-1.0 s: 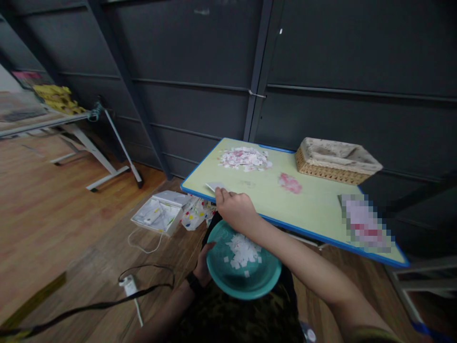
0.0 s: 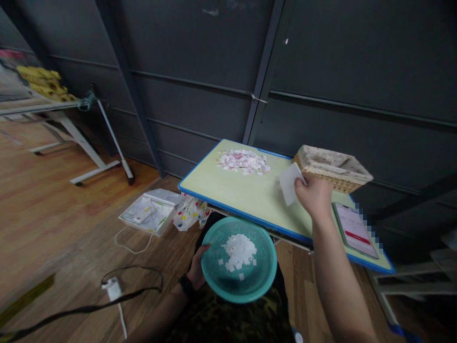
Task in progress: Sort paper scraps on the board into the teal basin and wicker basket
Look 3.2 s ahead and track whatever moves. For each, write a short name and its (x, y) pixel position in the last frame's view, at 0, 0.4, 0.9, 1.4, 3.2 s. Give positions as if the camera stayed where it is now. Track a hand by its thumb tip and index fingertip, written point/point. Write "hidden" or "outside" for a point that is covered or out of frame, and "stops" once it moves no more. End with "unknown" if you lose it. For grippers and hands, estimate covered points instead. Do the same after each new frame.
white scraper card: (291, 183) (299, 178) (291, 176) (267, 165) (263, 170)
right hand: (300, 180)/(297, 182) (308, 182)/(306, 176) (301, 175)/(300, 170) (276, 159)/(276, 155) (272, 163)/(270, 160)

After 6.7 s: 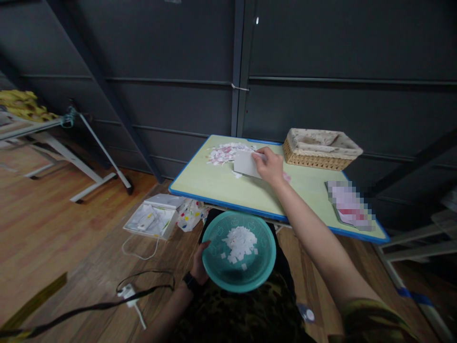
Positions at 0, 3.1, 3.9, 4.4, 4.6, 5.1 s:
small bunch of white paper scraps: (238, 175) (236, 178) (234, 181) (232, 186) stops

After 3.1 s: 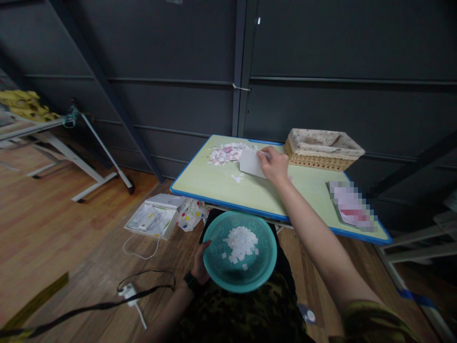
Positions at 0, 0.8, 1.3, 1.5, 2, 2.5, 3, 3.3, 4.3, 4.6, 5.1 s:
teal plastic basin: hidden hidden (240, 252) (240, 252) (240, 252) (240, 251) (240, 252) (240, 252) (233, 242) (233, 242) (235, 245)
white scraper card: (252, 163) (253, 169) (252, 168) (253, 165) (251, 170) (250, 166) (252, 166) (251, 169) (237, 186) (250, 157) (240, 181)
small bunch of white paper scraps: (237, 178) (236, 181) (233, 186) (233, 186) (233, 186) (234, 184) (233, 185) (233, 185) (231, 195) (231, 198) hidden
right hand: (260, 153)/(260, 153) (258, 156)/(258, 157) (259, 156)/(258, 156) (259, 155)/(258, 155) (256, 157)/(256, 157) (255, 156)/(255, 156) (259, 154)/(259, 155) (257, 157)/(257, 158) (242, 175)/(245, 175) (259, 149)/(261, 152) (244, 169)/(247, 170)

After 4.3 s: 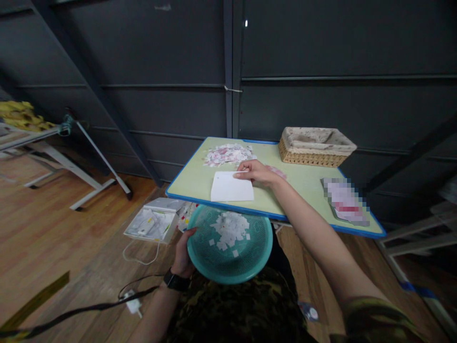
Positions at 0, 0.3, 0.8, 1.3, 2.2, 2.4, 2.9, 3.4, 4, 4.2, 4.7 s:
teal plastic basin: (230, 243) (231, 244) (232, 246) (234, 247) (245, 258) stops
white scraper card: (232, 187) (244, 158) (236, 182) (236, 182) (245, 174) (256, 171) (235, 155) (254, 147) (252, 158) stops
left hand: (199, 230)/(204, 229) (200, 231)/(205, 227) (201, 232)/(207, 229) (202, 233)/(207, 227) (216, 247)/(219, 249) (217, 247)/(219, 251) (217, 248)/(222, 246) (216, 247)/(221, 245) stops
right hand: (236, 176)/(239, 175) (252, 149)/(254, 152) (238, 170)/(242, 170) (237, 169)/(242, 170) (245, 184)/(243, 184) (258, 178)/(258, 181) (244, 145)/(245, 147) (260, 145)/(265, 140) (263, 147)/(262, 143) stops

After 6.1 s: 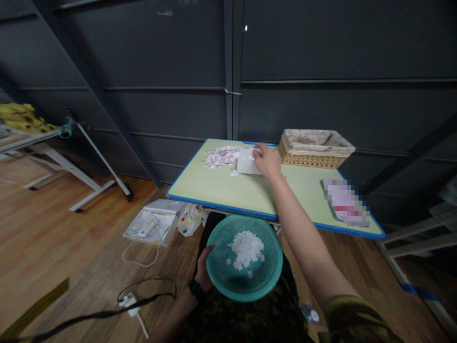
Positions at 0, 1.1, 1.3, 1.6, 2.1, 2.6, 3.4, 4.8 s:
white scraper card: (248, 162) (247, 161) (247, 161) (246, 164) (246, 169) (246, 168) (250, 166) (241, 174)
small bunch of white paper scraps: (233, 173) (233, 177) (233, 177) (232, 178) (231, 182) (232, 183) (231, 180) (224, 189)
right hand: (256, 152)/(255, 148) (255, 151)/(254, 147) (255, 151)/(254, 148) (253, 154)/(252, 150) (251, 156)/(248, 154) (252, 156)/(250, 154) (256, 154)/(254, 151) (244, 161)/(241, 159)

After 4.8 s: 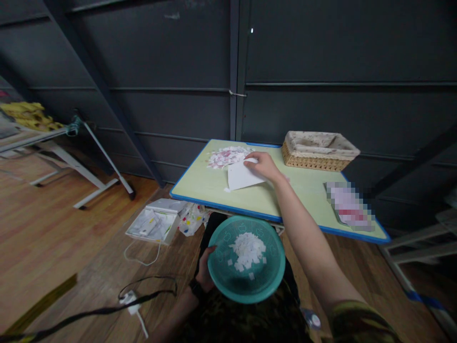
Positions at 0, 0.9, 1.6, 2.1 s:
teal plastic basin: (246, 259) (235, 247) (232, 244) (226, 243)
white scraper card: (243, 175) (242, 171) (242, 169) (235, 183)
small bunch of white paper scraps: (227, 190) (226, 187) (226, 187) (220, 203)
left hand: (219, 249)/(221, 252) (205, 234)/(209, 229) (201, 232)/(205, 229) (197, 230)/(201, 228)
right hand: (247, 162)/(244, 160) (247, 160)/(244, 157) (246, 159)/(244, 156) (236, 171)/(237, 168)

